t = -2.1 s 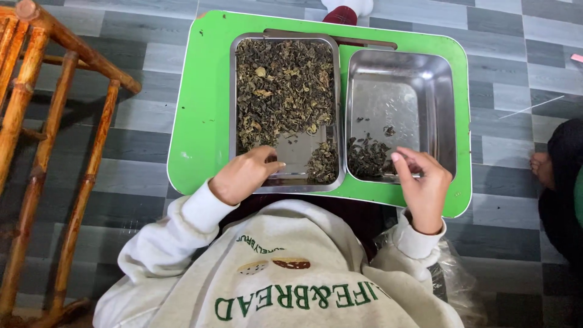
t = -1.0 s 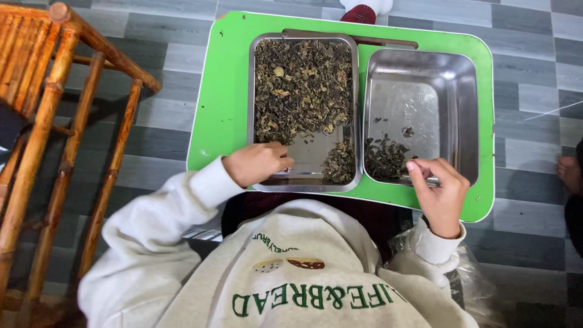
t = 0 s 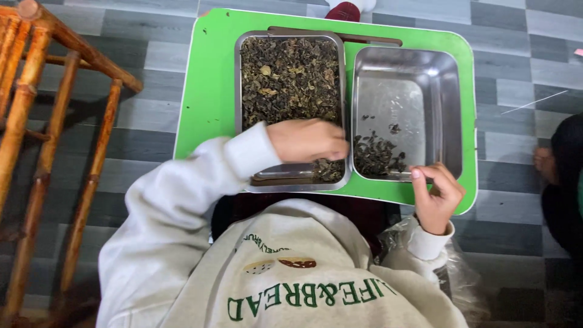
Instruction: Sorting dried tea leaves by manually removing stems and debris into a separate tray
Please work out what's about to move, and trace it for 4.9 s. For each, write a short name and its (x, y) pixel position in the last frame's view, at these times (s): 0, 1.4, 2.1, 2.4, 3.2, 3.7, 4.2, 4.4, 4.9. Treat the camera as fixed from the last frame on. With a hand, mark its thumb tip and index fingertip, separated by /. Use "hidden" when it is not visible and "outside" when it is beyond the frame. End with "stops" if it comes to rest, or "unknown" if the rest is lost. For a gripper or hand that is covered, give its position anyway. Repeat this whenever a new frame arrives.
left hand: (338, 156)/(334, 156) (283, 95)/(282, 86) (282, 95)/(284, 90) (281, 92)/(283, 87) (283, 96)/(286, 87) (282, 97)/(287, 87) (308, 99)/(317, 62) (309, 104)/(321, 70) (304, 77)/(312, 68)
right hand: (413, 166)/(411, 170) (391, 148)/(391, 143) (376, 154)/(376, 152) (404, 153)/(402, 149) (378, 150)/(375, 148) (379, 148)/(378, 146) (389, 161)/(387, 159) stops

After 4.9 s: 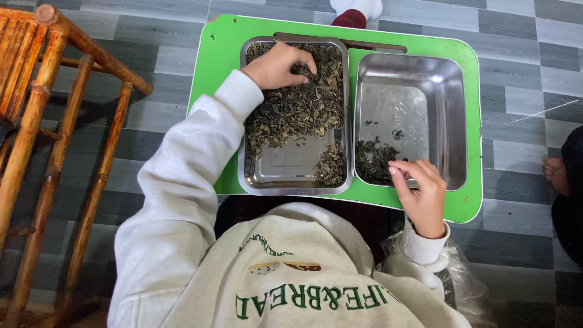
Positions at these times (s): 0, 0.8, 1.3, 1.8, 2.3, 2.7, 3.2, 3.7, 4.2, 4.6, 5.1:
clump of olive-green dried tea leaves: (302, 70) (305, 48) (278, 159) (269, 164) stops
left hand: (308, 83)/(316, 73) (318, 57)/(317, 51) (288, 169)/(297, 162) (272, 165)/(286, 154) (281, 168)/(286, 161) (296, 168)/(294, 164) (283, 164)/(285, 160) (292, 174)/(285, 170) (306, 231)/(294, 223) (268, 165)/(267, 150) (268, 164)/(266, 157)
right hand: (392, 168)/(390, 166) (392, 167)/(389, 165) (345, 183)/(340, 179) (316, 164)/(317, 159) (310, 162)/(315, 162) (363, 158)/(357, 154) (309, 168)/(307, 162) (323, 157)/(319, 152) (293, 214)/(292, 228) (431, 139)/(407, 168) (376, 140)/(371, 141)

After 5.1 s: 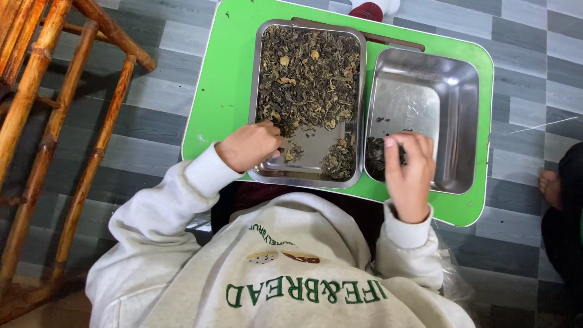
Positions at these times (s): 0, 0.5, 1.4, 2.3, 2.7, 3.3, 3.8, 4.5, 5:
left hand: (277, 155)/(276, 148) (278, 155)/(276, 148) (278, 153)/(280, 150) (281, 156)/(283, 150) (284, 154)/(283, 151) (285, 151)/(284, 150) (394, 161)/(389, 155) (268, 147)/(269, 148) (271, 149)/(275, 149)
right hand: (393, 140)/(388, 141) (294, 165)/(291, 159) (334, 147)/(323, 143) (307, 157)/(307, 156) (335, 157)/(333, 149) (419, 153)/(407, 151) (450, 156)/(436, 155) (282, 187)/(290, 147) (282, 210)/(286, 170)

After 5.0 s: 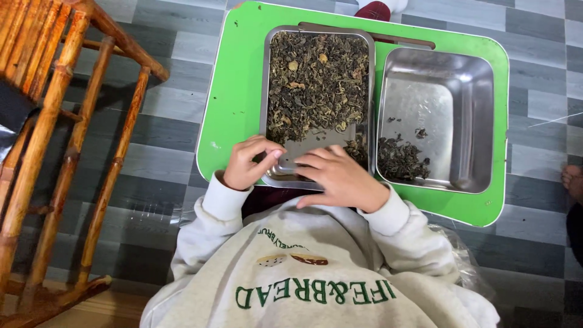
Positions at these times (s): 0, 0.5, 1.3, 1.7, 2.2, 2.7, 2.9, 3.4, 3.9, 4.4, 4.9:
clump of dark dried tea leaves: hidden hidden hidden hidden (308, 85) (311, 68) (312, 62) (306, 131) (305, 164) (309, 169) (309, 169)
left hand: (281, 151)/(285, 151) (284, 153)/(286, 152) (283, 152)/(285, 152) (299, 118)/(301, 96) (308, 102)/(310, 86) (318, 80)/(325, 75) (318, 74)/(328, 68) (314, 146)/(321, 144) (316, 163)/(317, 160) (308, 160)/(312, 159) (305, 169)/(306, 158)
right hand: (293, 213)/(296, 172) (306, 202)/(318, 179) (316, 206)/(330, 179) (319, 185)/(324, 176) (326, 180)/(328, 177) (326, 181)/(328, 178) (326, 182)/(328, 179) (331, 178)/(330, 177) (330, 167)/(328, 167) (320, 170)/(324, 166) (336, 157)/(327, 147)

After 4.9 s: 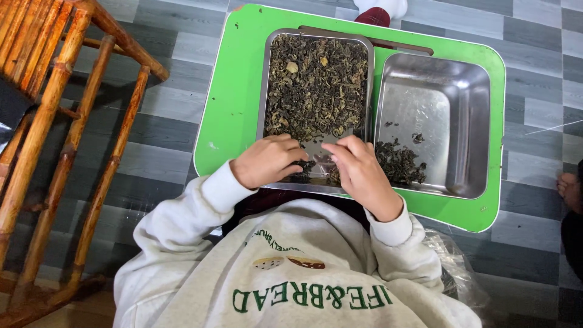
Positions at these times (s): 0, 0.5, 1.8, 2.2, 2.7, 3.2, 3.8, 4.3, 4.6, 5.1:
left hand: (303, 169)/(305, 158) (287, 174)/(286, 160) (310, 164)/(312, 161) (310, 161)/(312, 159) (306, 154)/(306, 149) (402, 148)/(398, 143) (291, 157)/(285, 148) (291, 161)/(292, 153) (289, 161)/(289, 154) (296, 159)/(298, 156)
right hand: (334, 158)/(326, 148) (318, 170)/(314, 169) (419, 165)/(406, 158) (421, 162)/(409, 157) (424, 164)/(414, 159) (435, 166)/(426, 160) (341, 168)/(339, 163) (305, 167)/(309, 164) (302, 166)/(306, 162) (349, 160)/(341, 156)

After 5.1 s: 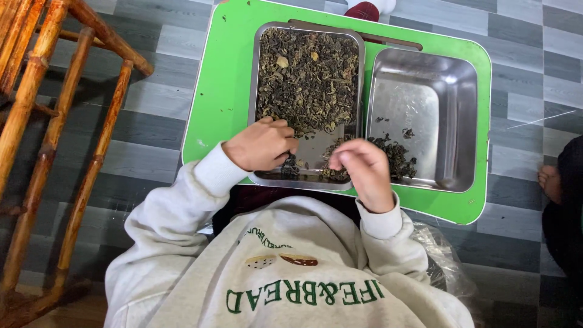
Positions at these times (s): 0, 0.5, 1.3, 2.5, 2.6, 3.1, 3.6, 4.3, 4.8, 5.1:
clump of dark dried tea leaves: (290, 168) (290, 168) (290, 168) (290, 168) (290, 168) (290, 168) (290, 168) (298, 165) (303, 164) (305, 165)
left hand: (288, 156)/(290, 153) (289, 160)/(291, 155) (296, 187)/(290, 184) (284, 138)/(288, 133) (277, 136)/(281, 131) (282, 141)/(274, 142) (279, 150)/(276, 147) (271, 165)/(270, 165) (272, 168)/(271, 162) (287, 173)/(280, 168)
right hand: (342, 156)/(334, 152) (360, 148)/(350, 148) (325, 198)/(322, 209) (324, 149)/(325, 144) (358, 147)/(360, 143) (397, 152)/(404, 151) (357, 156)/(359, 153) (294, 167)/(295, 160) (308, 155)/(302, 150) (378, 156)/(371, 149)

